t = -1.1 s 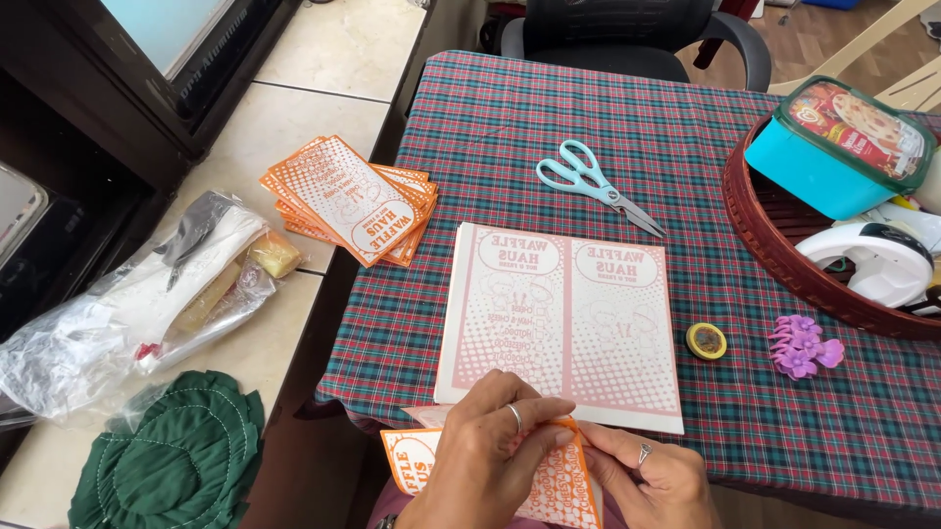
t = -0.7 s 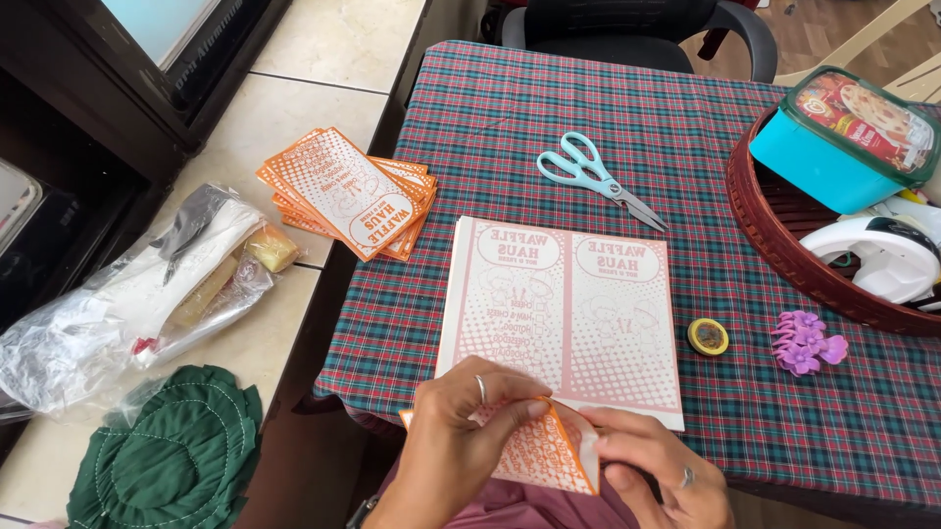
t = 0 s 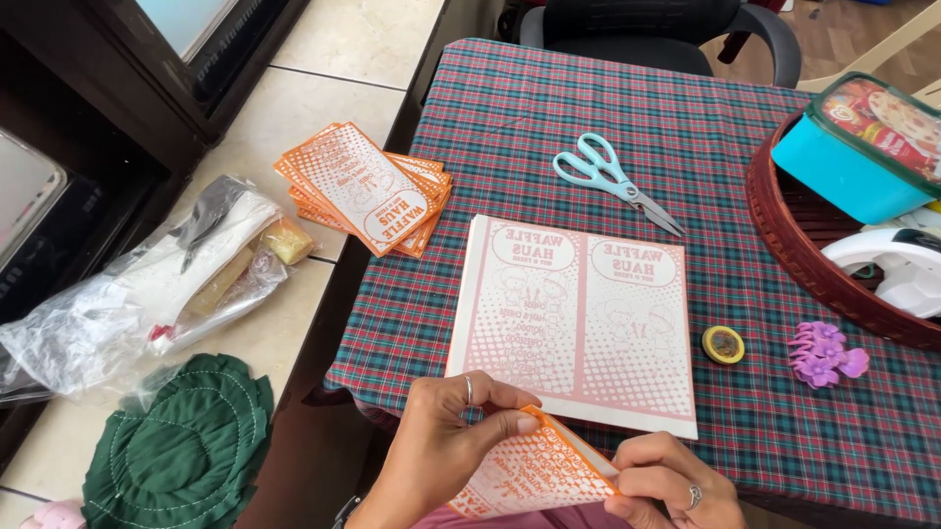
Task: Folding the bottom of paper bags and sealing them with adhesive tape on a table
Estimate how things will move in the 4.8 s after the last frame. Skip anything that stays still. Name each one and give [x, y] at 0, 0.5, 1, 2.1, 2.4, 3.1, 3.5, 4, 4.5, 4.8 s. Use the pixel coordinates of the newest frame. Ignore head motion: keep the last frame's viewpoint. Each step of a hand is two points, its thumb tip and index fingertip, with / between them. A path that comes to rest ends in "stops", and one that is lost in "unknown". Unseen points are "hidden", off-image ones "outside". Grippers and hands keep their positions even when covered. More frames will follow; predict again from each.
orange and white Waffle Haus paper bag: [529, 467] [529, 467] [540, 459] [573, 311] stops
small yellow tape roll: [722, 345] [722, 345] [722, 345] [722, 345] [722, 345] [722, 345] [722, 345] [727, 339] [644, 390] [610, 380]
left hand: [537, 421]/[531, 413] [538, 430]/[533, 417] [538, 428]/[528, 429] [530, 400]/[537, 388] [535, 397]/[534, 387] [537, 369]/[525, 378] [539, 371]/[525, 372] [540, 364]/[544, 364] [545, 371]/[545, 365] [542, 372]/[546, 365]
right hand: [612, 499]/[615, 492] [612, 497]/[610, 491] [613, 491]/[619, 467] [618, 403]/[604, 390] [614, 401]/[602, 390] [611, 402]/[600, 393] [644, 392]/[639, 375] [707, 340]/[725, 338] [632, 406]/[641, 378] [596, 395]/[603, 365]

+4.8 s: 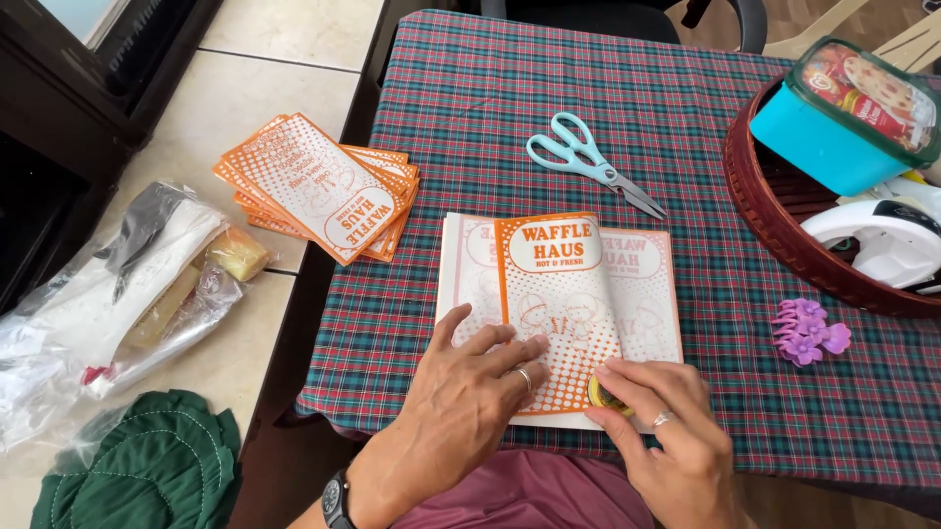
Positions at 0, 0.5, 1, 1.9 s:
orange and white Waffle Haus paper bag: [557, 313] [559, 313] [564, 334] [564, 329]
small yellow tape roll: [607, 391] [613, 310] [622, 353] [729, 376]
left hand: [534, 385]/[537, 376] [540, 417]/[586, 396] [540, 431]/[578, 420] [528, 404]/[542, 345]
right hand: [592, 406]/[599, 374] [599, 337]/[610, 302] [605, 380]/[608, 340] [709, 389]/[721, 362]

